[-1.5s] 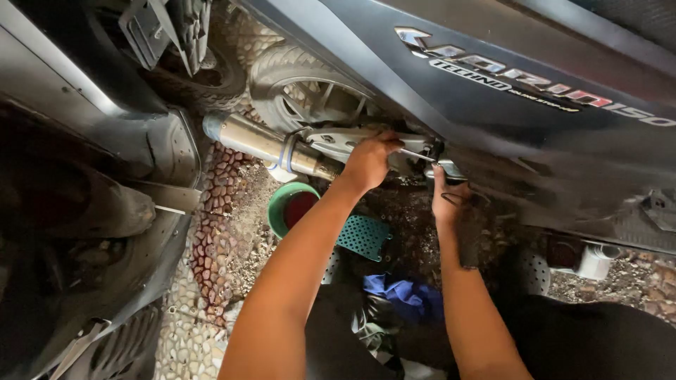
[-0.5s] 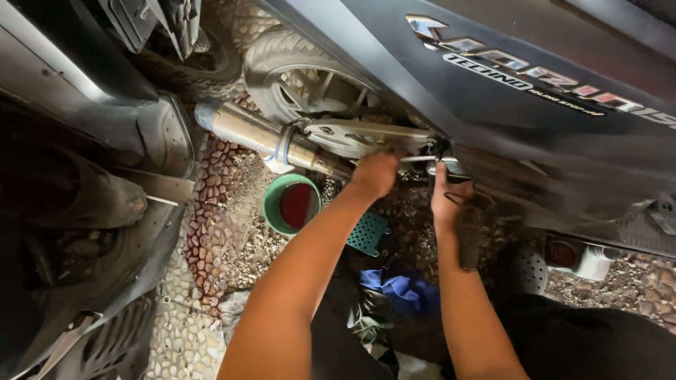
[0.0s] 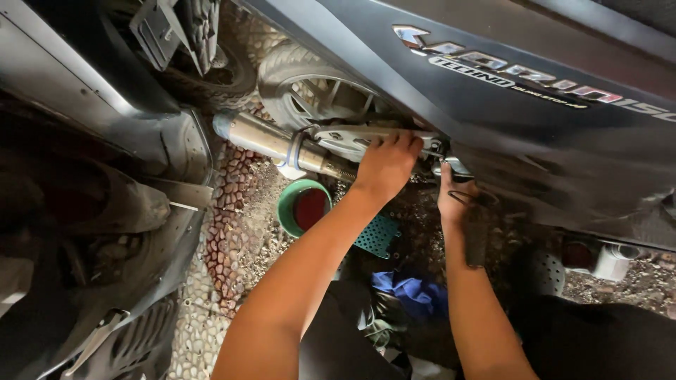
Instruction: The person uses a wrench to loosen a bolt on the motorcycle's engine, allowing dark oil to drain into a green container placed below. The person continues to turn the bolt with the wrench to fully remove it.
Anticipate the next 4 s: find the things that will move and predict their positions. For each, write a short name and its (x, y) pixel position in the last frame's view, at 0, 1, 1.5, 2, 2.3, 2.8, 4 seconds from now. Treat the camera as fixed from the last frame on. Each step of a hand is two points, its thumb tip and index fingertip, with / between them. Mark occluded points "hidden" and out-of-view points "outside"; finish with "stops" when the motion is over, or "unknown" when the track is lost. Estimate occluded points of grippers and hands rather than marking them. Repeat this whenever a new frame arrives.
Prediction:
silver metal wrench: (425, 153) (424, 172) (423, 158) (432, 150) (426, 155) (420, 159) (420, 168)
left hand: (408, 158)/(415, 141) (404, 178)/(418, 172) (399, 165)/(412, 155) (412, 157)/(421, 142) (401, 158)/(417, 147) (386, 165)/(408, 155) (399, 171)/(413, 163)
right hand: (447, 164)/(453, 171) (445, 164)/(455, 166) (448, 164)/(466, 163) (448, 162)/(459, 163) (447, 163)/(457, 166) (443, 164)/(456, 168) (445, 163)/(469, 173)

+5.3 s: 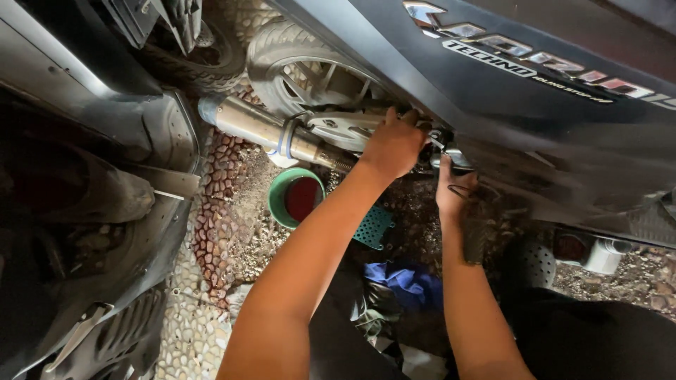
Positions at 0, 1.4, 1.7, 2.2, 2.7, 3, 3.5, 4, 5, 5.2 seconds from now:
silver metal wrench: (434, 142) (421, 157) (418, 148) (420, 138) (411, 148) (402, 166) (391, 149) (406, 153) (420, 162) (416, 161)
left hand: (422, 142)/(425, 131) (407, 164)/(409, 163) (394, 152)/(403, 142) (404, 131)/(416, 122) (399, 137)/(405, 139) (381, 157)/(393, 158) (382, 138)/(388, 138) (393, 142)/(396, 141) (402, 160)/(405, 155) (397, 161)/(400, 155)
right hand: (445, 157)/(458, 157) (446, 156)/(462, 156) (445, 157)/(459, 157) (439, 156)/(483, 159) (439, 170)/(497, 178) (457, 169)/(516, 180) (465, 168)/(521, 185) (451, 168)/(514, 183) (448, 165)/(459, 190) (445, 166)/(469, 189)

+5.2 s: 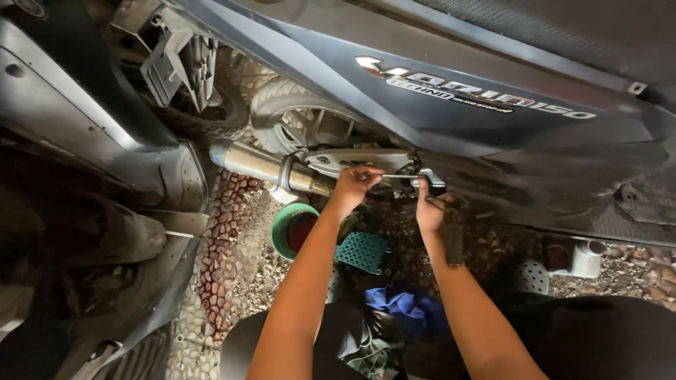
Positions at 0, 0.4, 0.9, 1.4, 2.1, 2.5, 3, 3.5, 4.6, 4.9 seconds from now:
silver metal wrench: (396, 176) (404, 183) (408, 183) (406, 170) (414, 169) (408, 175) (412, 181) (411, 167) (407, 184) (411, 183)
left hand: (380, 177)/(382, 172) (383, 193)/(397, 182) (393, 191)/(397, 188) (378, 178)/(391, 163) (394, 176)/(409, 164) (382, 184)/(401, 171) (392, 193)/(404, 180) (387, 173)/(397, 157) (392, 192)/(403, 185) (396, 192)/(406, 184)
right hand: (420, 181)/(443, 200) (425, 181)/(444, 197) (426, 180)/(442, 200) (430, 183)/(445, 192) (428, 180)/(439, 187) (426, 180)/(443, 194) (428, 181)/(446, 194) (430, 182)/(451, 187) (425, 180)/(448, 195) (428, 180)/(455, 186)

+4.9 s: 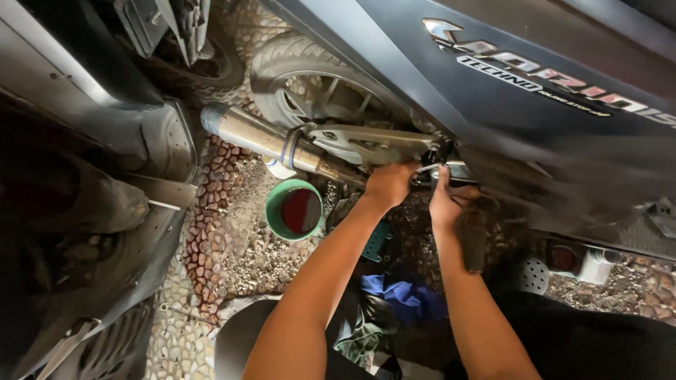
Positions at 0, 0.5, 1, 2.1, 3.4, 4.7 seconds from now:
silver metal wrench: (425, 169) (427, 168) (428, 153) (425, 161) (426, 174) (425, 164)
left hand: (407, 177)/(419, 169) (407, 176)/(418, 170) (397, 159)/(416, 140) (397, 169)/(417, 154) (421, 181)/(424, 176) (403, 162)/(410, 157)
right hand: (444, 166)/(472, 175) (446, 170)/(466, 174) (441, 168)/(465, 167) (440, 169)/(458, 191) (446, 170)/(458, 181) (444, 182)/(464, 201)

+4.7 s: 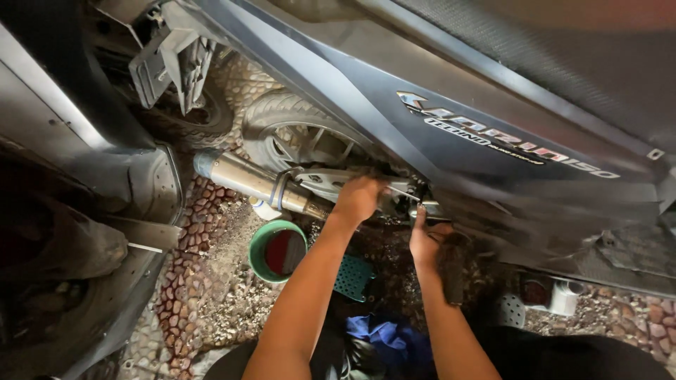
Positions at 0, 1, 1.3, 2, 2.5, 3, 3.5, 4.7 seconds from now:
silver metal wrench: (401, 193) (410, 196) (408, 201) (412, 205) (423, 198) (428, 206) (413, 205) (417, 211)
left hand: (382, 192)/(388, 187) (397, 198)/(402, 188) (386, 205)/(399, 194) (394, 216)/(403, 198) (405, 199)/(411, 183) (424, 208)/(418, 195) (410, 206)/(405, 200) (414, 213)/(414, 210)
right hand: (420, 209)/(439, 226) (425, 206)/(466, 224) (429, 206)/(463, 221) (429, 211)/(465, 228) (428, 209)/(447, 218) (429, 210)/(456, 222) (423, 212)/(449, 220) (431, 211)/(443, 222)

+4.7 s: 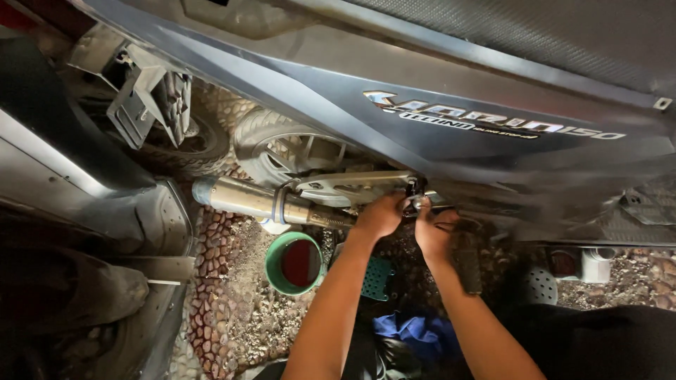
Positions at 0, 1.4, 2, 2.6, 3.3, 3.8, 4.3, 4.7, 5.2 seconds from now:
left hand: (406, 202)/(407, 199) (394, 203)/(402, 190) (401, 198)/(392, 189) (399, 211)/(401, 198) (397, 215)/(395, 200) (398, 220)/(397, 214) (399, 220)/(399, 219) (397, 221)/(399, 222) (395, 212)/(394, 210)
right hand: (425, 197)/(440, 206) (420, 199)/(439, 199) (416, 199)/(432, 206) (421, 197)/(441, 207) (421, 197)/(432, 199) (419, 200)/(450, 202) (415, 198)/(432, 197) (416, 197)/(440, 200) (415, 197)/(428, 196)

